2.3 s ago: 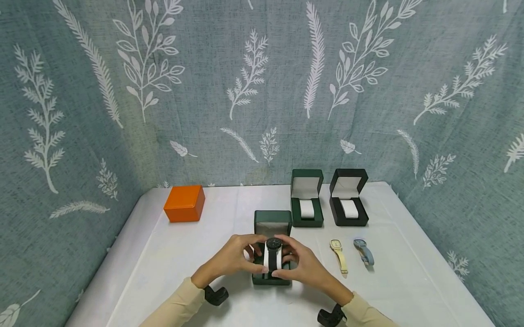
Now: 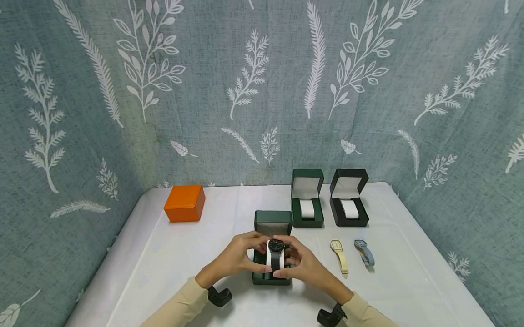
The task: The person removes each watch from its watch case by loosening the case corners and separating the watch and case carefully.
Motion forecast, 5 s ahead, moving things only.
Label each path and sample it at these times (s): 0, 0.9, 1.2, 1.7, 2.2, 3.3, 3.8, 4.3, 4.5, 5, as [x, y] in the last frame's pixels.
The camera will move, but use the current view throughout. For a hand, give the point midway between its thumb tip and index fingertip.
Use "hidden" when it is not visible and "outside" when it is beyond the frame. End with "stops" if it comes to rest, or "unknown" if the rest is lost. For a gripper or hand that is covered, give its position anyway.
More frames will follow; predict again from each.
black wristwatch: [276, 252] [279, 250] [279, 251] [280, 251] [282, 251] [299, 250] [308, 247] [311, 248] stops
right hand: [268, 253] [266, 251] [266, 251] [267, 251] [269, 253] [287, 246] [297, 245] [300, 247] [300, 248] [302, 243]

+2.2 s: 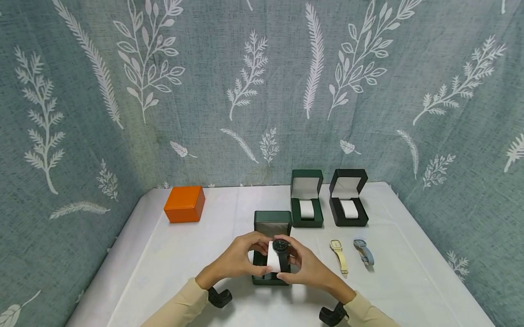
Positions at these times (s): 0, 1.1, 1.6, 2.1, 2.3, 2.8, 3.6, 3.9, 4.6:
black wristwatch: [282, 252] [298, 250] [307, 247] [310, 248] stops
right hand: [269, 253] [286, 246] [296, 245] [299, 247] [299, 248] [302, 243] stops

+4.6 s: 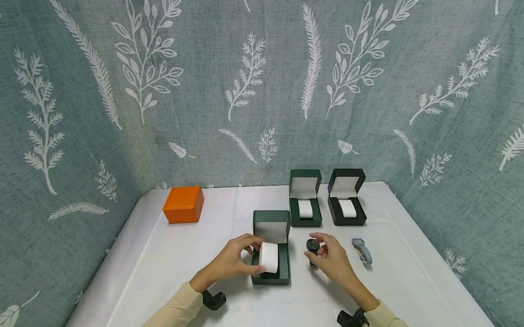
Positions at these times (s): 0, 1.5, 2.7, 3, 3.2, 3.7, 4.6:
left hand: [259, 254] [259, 253] [262, 256] [263, 256] [263, 256] [261, 256] [249, 258]
right hand: [300, 243] [276, 256] [276, 256] [276, 255] [276, 255] [276, 255] [278, 263]

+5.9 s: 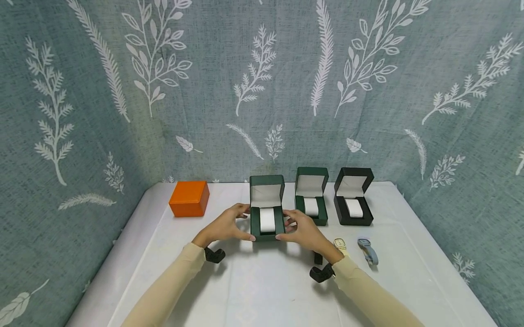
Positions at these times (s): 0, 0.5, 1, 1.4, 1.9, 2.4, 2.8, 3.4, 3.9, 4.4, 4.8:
white watch cushion: [267, 220] [267, 212] [266, 211] stops
open green watch case: [267, 207] [267, 201] [266, 199] stops
left hand: [248, 220] [248, 212] [248, 211] [247, 210] [247, 208] [245, 211] [240, 226] [253, 251] [249, 253] [236, 238] [218, 222]
right hand: [272, 222] [271, 214] [270, 213] [269, 212] [269, 210] [269, 210] [279, 224] [289, 247] [287, 248] [279, 243] [264, 237]

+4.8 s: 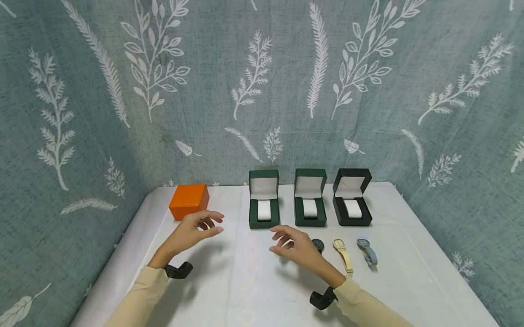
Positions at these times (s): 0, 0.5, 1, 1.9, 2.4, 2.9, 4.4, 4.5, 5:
orange watch case: [189, 201] [189, 201] [189, 201] [189, 201] [189, 201] [191, 203] [194, 213] [195, 215] [204, 223]
left hand: [217, 224] [193, 208] [173, 195] [166, 193] [167, 203] [169, 201] [175, 211] [176, 213] [183, 222]
right hand: [263, 238] [242, 232] [224, 227] [205, 218] [201, 216] [197, 214] [203, 219] [204, 220] [213, 228]

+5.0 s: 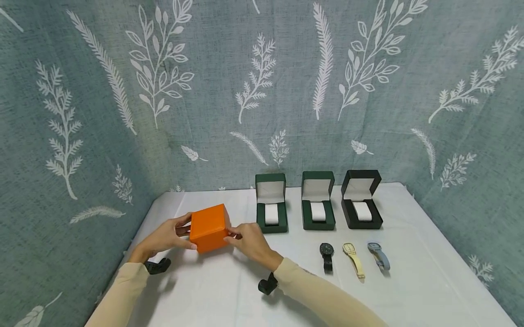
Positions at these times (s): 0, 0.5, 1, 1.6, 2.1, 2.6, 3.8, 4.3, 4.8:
orange watch case: [210, 228] [221, 239] [236, 249] [253, 257] [261, 260] [265, 262] [260, 264] stops
left hand: [190, 227] [201, 237] [216, 246] [233, 253] [244, 257] [247, 259] [239, 260] stops
right hand: [219, 233] [231, 246] [248, 258] [265, 268] [273, 274] [277, 278] [272, 266] [263, 263] [262, 264]

